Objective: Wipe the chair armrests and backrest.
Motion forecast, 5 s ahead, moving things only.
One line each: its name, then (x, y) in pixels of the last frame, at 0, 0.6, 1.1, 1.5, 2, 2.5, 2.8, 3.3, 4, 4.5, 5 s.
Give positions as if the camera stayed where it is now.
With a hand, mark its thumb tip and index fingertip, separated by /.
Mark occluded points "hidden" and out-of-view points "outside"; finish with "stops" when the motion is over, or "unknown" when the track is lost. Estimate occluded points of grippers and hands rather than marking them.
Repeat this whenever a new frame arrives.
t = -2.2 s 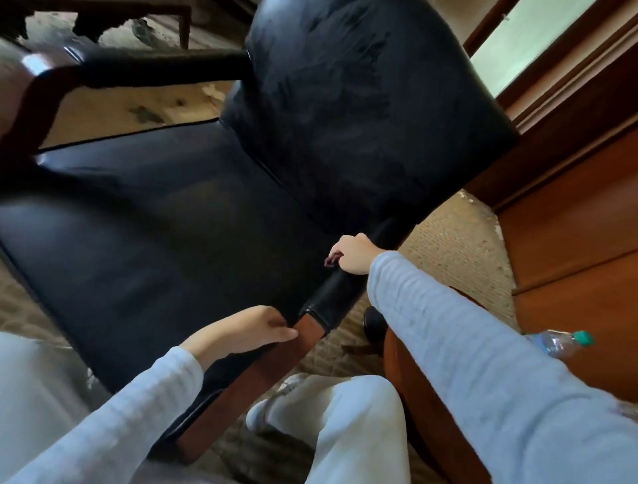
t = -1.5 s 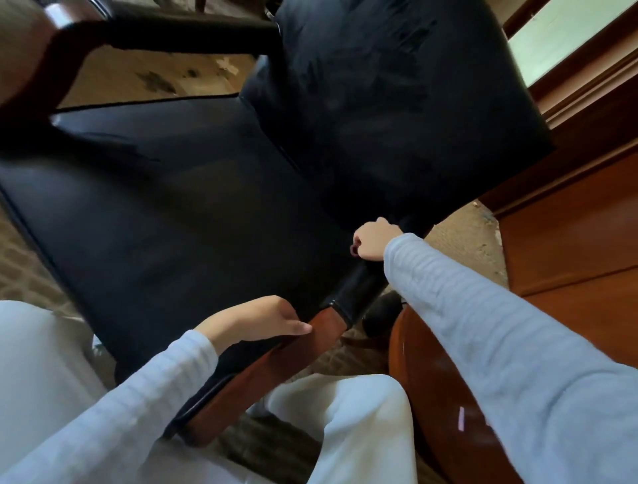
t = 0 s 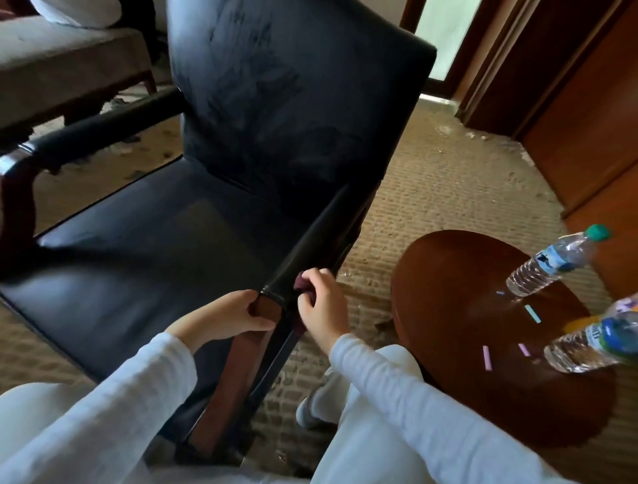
maroon cleaning cloth: (303, 285) (347, 234) (284, 328) (288, 246) (287, 304) (377, 225) (380, 182) (327, 286) (342, 262) (332, 283) (379, 238)
black leather armchair: (234, 215) (234, 215) (234, 215) (234, 215) (234, 215) (234, 215) (234, 215) (234, 215) (234, 215) (245, 203) (259, 191)
left hand: (273, 323)/(269, 314) (270, 338)/(265, 311) (267, 339)/(268, 316) (274, 339)/(271, 315) (289, 328)/(269, 321) (296, 307)/(281, 300) (300, 298)/(281, 292) (303, 304)/(282, 296) (296, 300)/(280, 300) (319, 283)/(306, 284) (361, 250)/(343, 256)
right hand: (308, 296)/(299, 286) (351, 232)/(346, 223) (288, 324)/(288, 322) (296, 256)/(286, 251) (299, 311)/(287, 300) (383, 217)/(386, 207) (379, 181)/(378, 173) (322, 266)/(315, 261) (342, 244)/(332, 243) (330, 265)/(332, 253) (377, 232)/(385, 217)

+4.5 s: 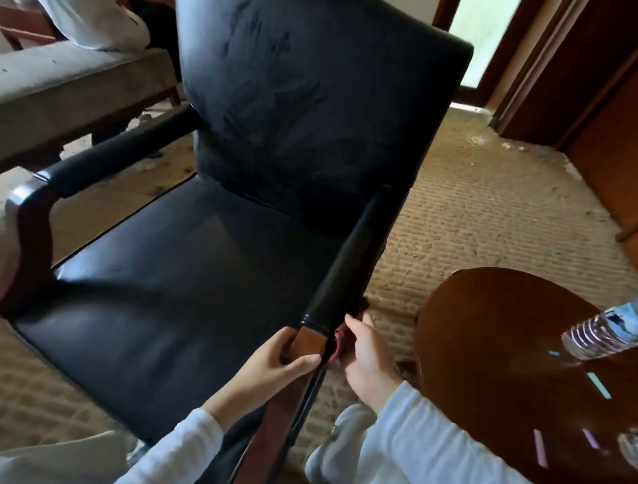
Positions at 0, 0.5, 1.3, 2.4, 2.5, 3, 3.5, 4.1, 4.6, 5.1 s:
maroon cleaning cloth: (343, 339) (402, 287) (336, 403) (383, 263) (381, 252) (382, 234) (378, 231) (379, 254) (348, 249) (377, 265)
black leather armchair: (254, 230) (270, 217) (281, 219) (297, 168) (299, 161) (301, 143) (285, 167) stops
left hand: (323, 358)/(310, 347) (378, 308)/(357, 307) (183, 376)/(160, 397) (273, 273)/(241, 272) (276, 265)/(252, 262) (260, 232)/(263, 212) (273, 230)/(279, 206) (260, 240)/(264, 213) (266, 239)/(267, 213) (267, 239)/(266, 213)
right hand: (341, 318)/(345, 301) (399, 280)/(410, 260) (356, 396)/(352, 378) (399, 254)/(396, 255) (393, 238)/(390, 240) (394, 226)/(390, 224) (384, 232)/(384, 222) (377, 260)/(384, 258) (343, 252)/(343, 257) (378, 265)/(384, 263)

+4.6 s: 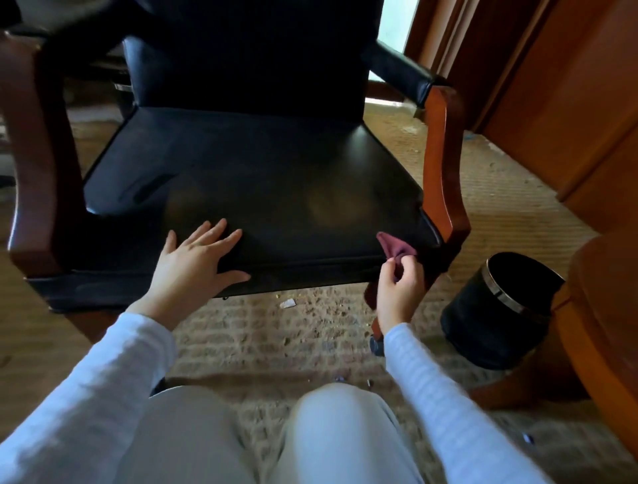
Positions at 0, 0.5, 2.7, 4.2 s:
maroon cleaning cloth: (392, 255) (445, 271) (47, 317) (197, 250)
left hand: (251, 269)/(240, 221) (254, 269)/(240, 221) (33, 289)/(76, 288) (218, 264)/(220, 269)
right hand: (386, 262)/(384, 271) (446, 271)/(459, 265) (90, 346)/(66, 334) (260, 248)/(247, 241)

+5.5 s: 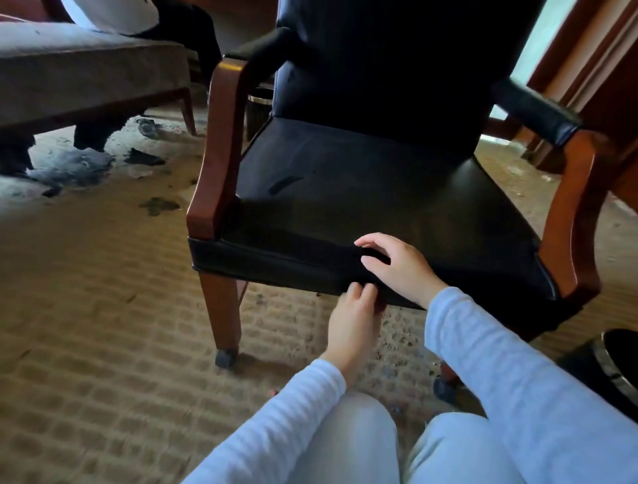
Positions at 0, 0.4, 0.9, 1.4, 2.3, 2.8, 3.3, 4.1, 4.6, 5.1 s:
maroon cleaning cloth: (379, 304) (312, 287) (212, 265) (369, 295) (591, 265) (440, 150) (435, 61) (404, 74) (386, 50) outside
left hand: (377, 309)/(374, 301) (315, 292)/(306, 285) (219, 274)/(215, 270) (372, 293)/(364, 285) (500, 248)/(495, 240) (385, 148)/(385, 152) (248, 56)/(214, 59) (243, 84)/(224, 81) (259, 97)/(236, 89) (291, 65)/(269, 86)
right hand: (364, 257)/(353, 244) (380, 241)/(370, 239) (385, 243)/(373, 243) (483, 243)/(468, 242) (586, 255)/(592, 243) (430, 147)/(440, 141) (423, 56)/(429, 55) (393, 70)/(397, 69) (376, 44)/(378, 46) outside

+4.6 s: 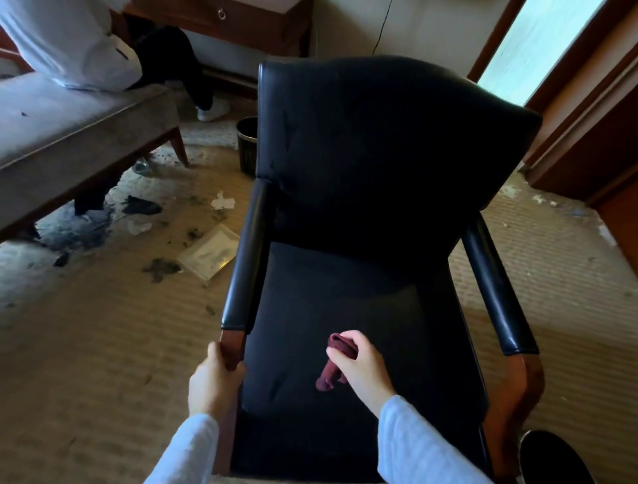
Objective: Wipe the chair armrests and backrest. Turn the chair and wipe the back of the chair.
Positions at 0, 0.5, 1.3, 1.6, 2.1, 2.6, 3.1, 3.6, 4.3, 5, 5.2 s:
maroon cleaning cloth: (337, 358) (306, 316) (288, 183) (314, 125) (383, 112) (440, 100) (461, 101) (466, 67) (477, 92) (477, 108) (482, 114)
left hand: (242, 365)/(224, 360) (264, 369)/(249, 375) (242, 156)/(242, 155) (289, 65)/(299, 71) (402, 65)/(427, 69) (466, 94)/(479, 109) (463, 96)/(482, 115) (491, 100)/(503, 110) (503, 104)/(523, 111) stops
right hand: (330, 350)/(333, 343) (301, 309)/(306, 307) (286, 176)/(295, 175) (318, 111)/(329, 116) (391, 96)/(403, 107) (447, 93)/(456, 102) (471, 95)/(474, 105) (471, 68)/(475, 67) (471, 93)/(484, 86) (477, 111)/(480, 103) (478, 119)/(483, 110)

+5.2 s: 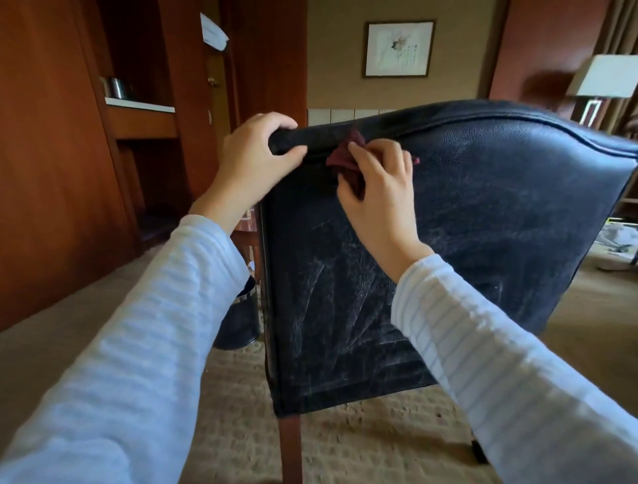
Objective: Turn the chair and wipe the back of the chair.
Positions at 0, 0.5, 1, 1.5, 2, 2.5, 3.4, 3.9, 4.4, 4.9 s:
maroon cleaning cloth: (348, 160) (355, 152) (299, 148) (264, 129) (311, 141) (287, 242) (291, 224) (286, 312) (299, 319) (327, 176)
left hand: (304, 145)/(299, 127) (295, 139)/(296, 123) (272, 118)/(292, 125) (269, 117)/(283, 124) (272, 145)/(274, 121) (277, 146)/(282, 129) (275, 148)/(278, 127) stops
right hand: (343, 175)/(354, 149) (358, 177)/(360, 148) (304, 161)/(296, 131) (265, 124)/(267, 111) (313, 151)/(313, 132) (284, 254)/(275, 246) (299, 231)/(292, 212) (293, 301)/(281, 293) (305, 313)/(296, 310) (336, 193)/(327, 167)

